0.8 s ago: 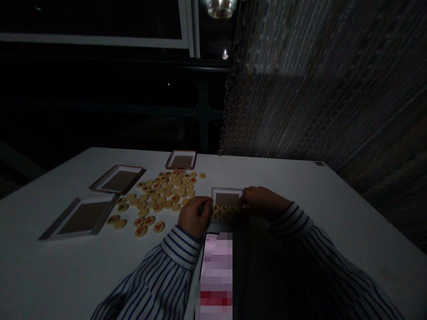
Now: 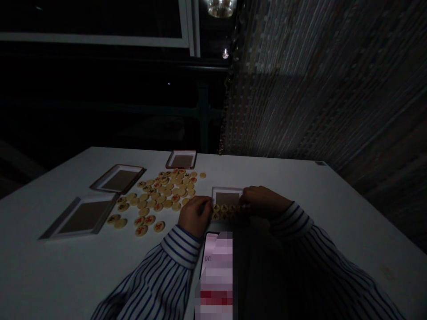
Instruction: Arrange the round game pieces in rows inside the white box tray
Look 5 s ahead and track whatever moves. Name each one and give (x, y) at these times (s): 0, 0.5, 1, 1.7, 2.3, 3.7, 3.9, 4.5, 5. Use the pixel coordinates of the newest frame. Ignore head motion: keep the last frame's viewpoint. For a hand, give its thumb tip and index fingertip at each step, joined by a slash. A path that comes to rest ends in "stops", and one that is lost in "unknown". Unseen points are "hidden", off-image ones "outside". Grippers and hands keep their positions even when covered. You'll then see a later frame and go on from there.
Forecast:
left hand: (209, 203)/(212, 201) (209, 202)/(212, 200) (209, 202)/(211, 198) (204, 202)/(203, 196) (195, 209)/(196, 201) (107, 225)/(109, 215) (110, 226)/(110, 214) (113, 223)/(117, 211) (112, 221)/(115, 211)
right hand: (246, 209)/(242, 207) (246, 209)/(242, 206) (244, 193)/(241, 188) (236, 193)/(231, 182) (234, 187)/(229, 179) (149, 207)/(149, 206) (138, 213)/(138, 211) (130, 215)/(132, 215) (133, 215)/(133, 214)

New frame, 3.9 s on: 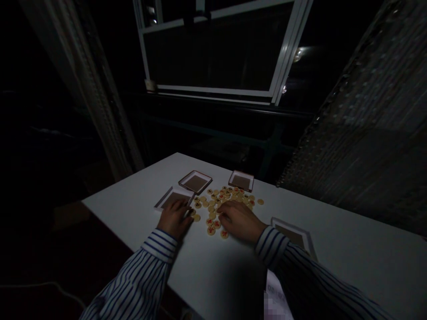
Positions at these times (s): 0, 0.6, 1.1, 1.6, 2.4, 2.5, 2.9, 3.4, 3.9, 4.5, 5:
round wooden game piece with black character: hidden hidden hidden hidden (228, 216) (232, 218) (244, 222) (258, 226) (267, 227) (277, 225) (278, 228)
left hand: (192, 217)/(191, 208) (190, 216)/(193, 207) (191, 214)/(193, 207) (198, 208)/(199, 200) (227, 221)/(229, 210) (232, 223)/(234, 212) (245, 228)/(247, 218) (260, 231)/(261, 221) (269, 232)/(270, 223) (278, 229)/(279, 222) (280, 233)/(278, 224)
right hand: (222, 217)/(218, 214) (213, 216)/(210, 215) (215, 216)/(212, 215) (222, 214)/(217, 211) (249, 221)/(242, 216) (256, 222)/(248, 216) (268, 224)/(261, 217) (280, 227)/(272, 220) (290, 228)/(280, 223) (293, 228)/(285, 226) (290, 229)/(283, 224)

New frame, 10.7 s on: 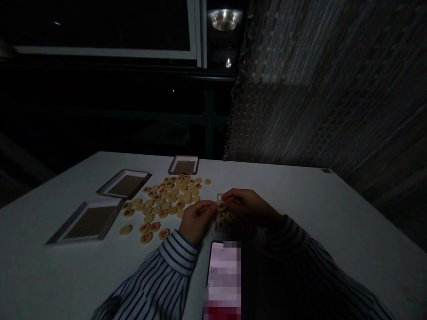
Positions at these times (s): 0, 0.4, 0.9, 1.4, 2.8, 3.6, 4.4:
round wooden game piece with black character: (221, 206) (221, 206) (219, 203) (221, 203) (245, 203) (244, 207) (246, 207)
right hand: (226, 206)/(221, 201) (225, 206)/(221, 203) (221, 209)/(217, 200) (222, 210)/(218, 199) (247, 204)/(246, 202) (248, 209)/(245, 205) (249, 209)/(245, 207)

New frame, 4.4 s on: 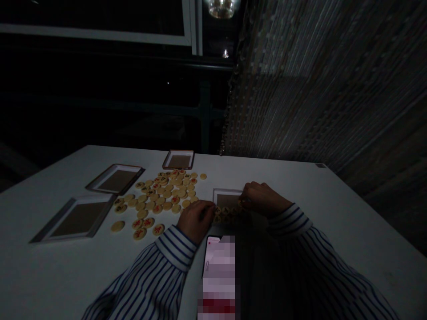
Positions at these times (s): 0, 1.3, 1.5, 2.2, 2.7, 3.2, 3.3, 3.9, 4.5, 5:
left hand: (213, 208)/(215, 207) (212, 208)/(214, 205) (210, 206)/(212, 204) (203, 202)/(206, 199) (196, 201)/(199, 195) (145, 187)/(147, 181) (144, 185)/(146, 180) (162, 182)/(161, 176) stops
right hand: (245, 203)/(241, 201) (249, 193)/(244, 193) (250, 190)/(245, 189) (242, 189)/(235, 183) (235, 185)/(228, 181) (191, 174)/(189, 174) (184, 172)/(182, 173) (170, 173)/(168, 174) (170, 175)/(164, 173) (171, 174)/(165, 172)

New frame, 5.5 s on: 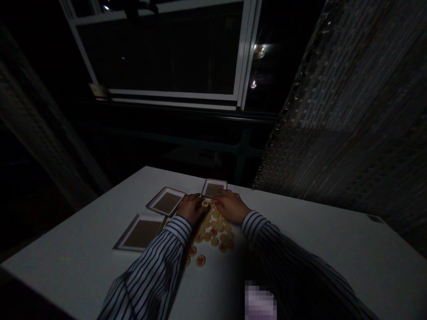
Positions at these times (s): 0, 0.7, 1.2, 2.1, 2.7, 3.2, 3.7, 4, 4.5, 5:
round wooden game piece with black character: (206, 204) (220, 210) (232, 218) (251, 230) (258, 234) (260, 236) (260, 239) (262, 239) (263, 242) (261, 244)
left hand: (205, 207)/(205, 201) (220, 215)/(219, 206) (234, 223)/(233, 212) (251, 236)/(250, 225) (258, 239)/(257, 229) (261, 242)/(260, 233) (262, 243)/(261, 235) (262, 244)/(259, 235) (258, 239)/(259, 235) (259, 239)/(260, 238)
right hand: (218, 204)/(213, 200) (237, 208)/(228, 200) (251, 217)/(242, 208) (266, 230)/(258, 223) (271, 232)/(263, 228) unknown

